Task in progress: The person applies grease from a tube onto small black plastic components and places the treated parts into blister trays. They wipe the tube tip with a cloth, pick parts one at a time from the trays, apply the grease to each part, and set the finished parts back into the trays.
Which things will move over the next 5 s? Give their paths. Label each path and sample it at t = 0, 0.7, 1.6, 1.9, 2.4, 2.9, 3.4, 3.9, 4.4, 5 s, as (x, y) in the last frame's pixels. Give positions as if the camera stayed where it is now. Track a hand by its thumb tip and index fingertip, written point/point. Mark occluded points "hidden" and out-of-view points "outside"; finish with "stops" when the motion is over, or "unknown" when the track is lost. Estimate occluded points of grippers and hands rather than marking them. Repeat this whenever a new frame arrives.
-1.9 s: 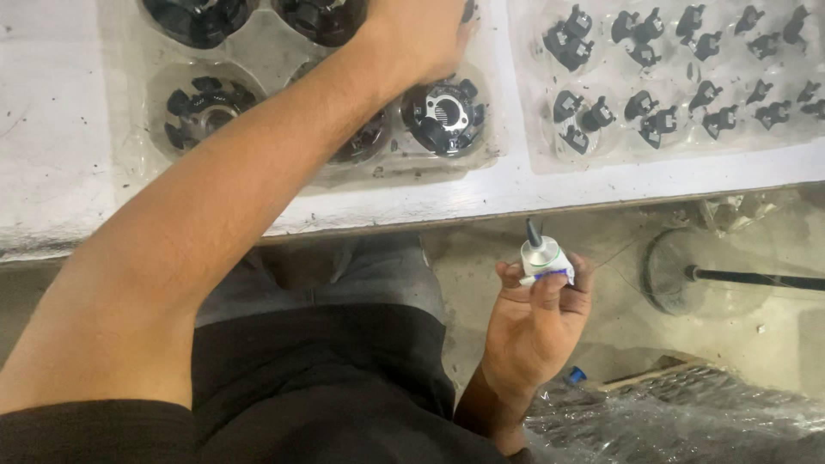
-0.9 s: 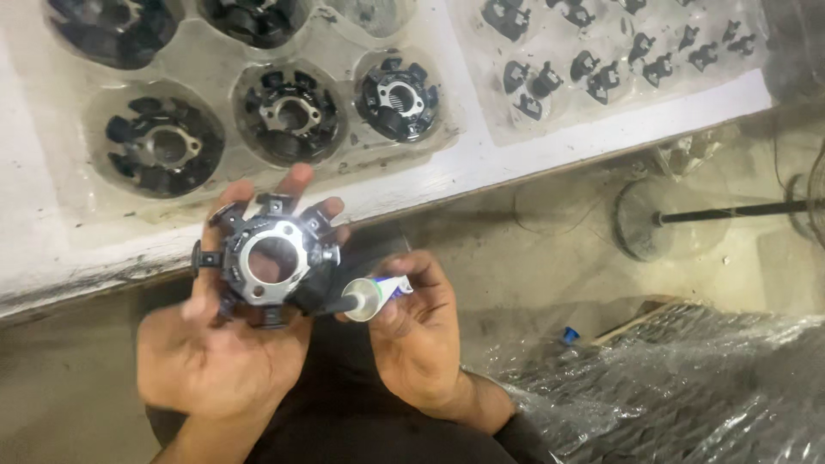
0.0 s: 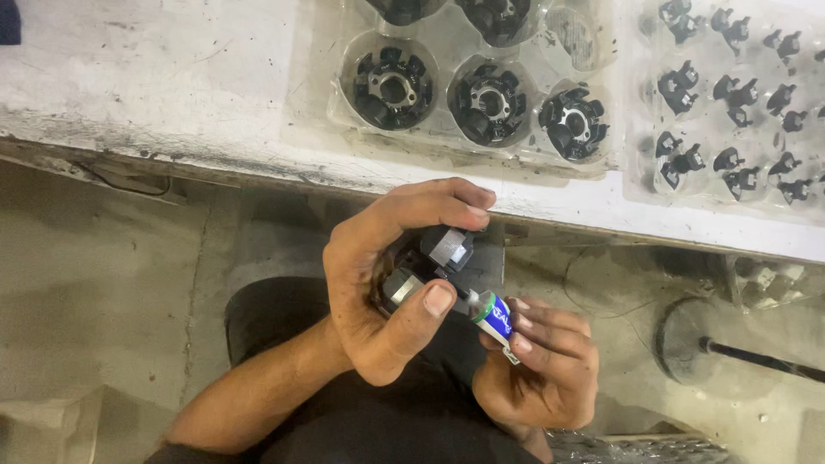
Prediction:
white and blue grease tube: (492, 317) (492, 320) (482, 288) (486, 278) (536, 271) (578, 270) (583, 253) (559, 264) (529, 253) (497, 270)
round black stator with metal hub: (423, 268) (425, 251) (399, 238) (403, 231) (419, 195) (596, 29) (579, 28) stops
round black stator with metal hub: hidden hidden hidden hidden hidden hidden hidden outside (437, 130) (440, 197)
left hand: (442, 291)/(466, 212) (428, 263)/(452, 202) (341, 210)/(392, 174) (352, 197)/(401, 171) (374, 146)/(435, 134) outside unknown
right hand: (487, 319)/(517, 339) (492, 314)/(517, 340) (483, 292)/(521, 305) (483, 282)/(520, 295) (540, 277)/(576, 284) (581, 283)/(612, 283) (584, 264)/(613, 264) (571, 276)/(595, 260) (536, 271)/(560, 252) (507, 274)/(529, 280)

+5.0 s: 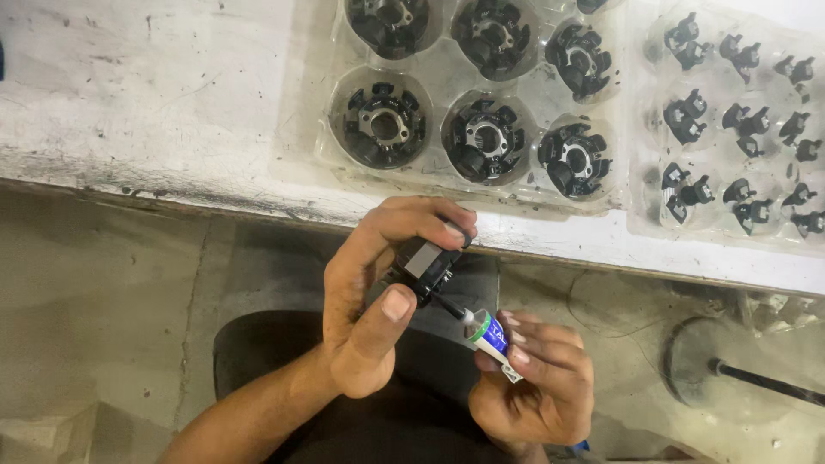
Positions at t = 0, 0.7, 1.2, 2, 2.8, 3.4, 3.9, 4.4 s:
white and blue grease tube: (487, 335) (481, 331) (488, 309) (488, 305) (531, 284) (541, 282) (567, 267) (484, 277)
round black stator with metal hub: (423, 264) (424, 258) (404, 259) (405, 263) (405, 92) outside stops
round black stator with metal hub: hidden hidden hidden hidden hidden hidden outside (385, 205)
left hand: (405, 294)/(444, 240) (390, 271)/(428, 232) (340, 228)/(397, 191) (360, 223)/(413, 196) unknown
right hand: (498, 338)/(521, 350) (495, 333)/(513, 345) (491, 315)/(525, 323) (486, 312)/(522, 322) (531, 291)/(557, 292) (543, 289)/(567, 289) (570, 280)/(590, 271) (494, 294)/(512, 278)

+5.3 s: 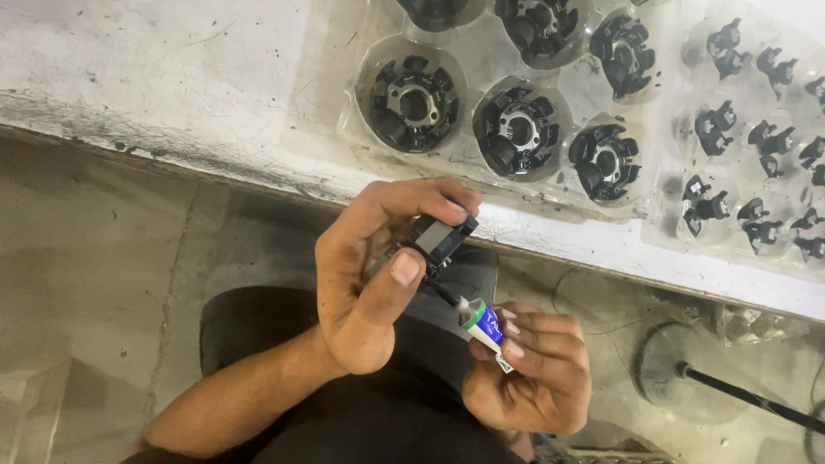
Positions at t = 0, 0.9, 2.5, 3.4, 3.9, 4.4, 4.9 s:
white and blue grease tube: (482, 326) (516, 311) (555, 244) (571, 269) (568, 298) (522, 297) (495, 322)
round black stator with metal hub: outside outside outside outside (538, 203) (439, 219) (441, 257)
left hand: (413, 255)/(442, 218) (373, 218)/(431, 188) outside outside (593, 215)/(558, 136) (419, 200)/(482, 145) (455, 260)/(491, 208)
right hand: (497, 323)/(516, 342) (521, 321)/(558, 332) (560, 250)/(583, 254) (579, 279)/(601, 274) (571, 309)/(599, 298) (516, 311)/(549, 315) (493, 330)/(528, 342)

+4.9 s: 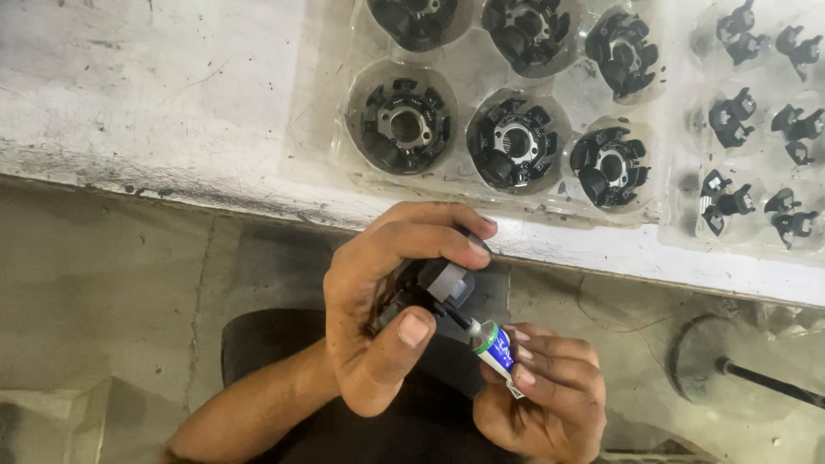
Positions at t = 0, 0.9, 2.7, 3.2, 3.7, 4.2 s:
white and blue grease tube: (494, 348) (494, 337) (588, 305) (604, 292) (603, 293) (569, 287)
round black stator with metal hub: (428, 291) (428, 266) hidden outside stops
left hand: (422, 314)/(466, 248) (389, 260)/(438, 224) unknown
right hand: (493, 356)/(526, 370) (504, 340)/(528, 352) (596, 315)/(620, 321) (611, 300)/(631, 303) (609, 308)/(631, 302) (563, 299)/(602, 305)

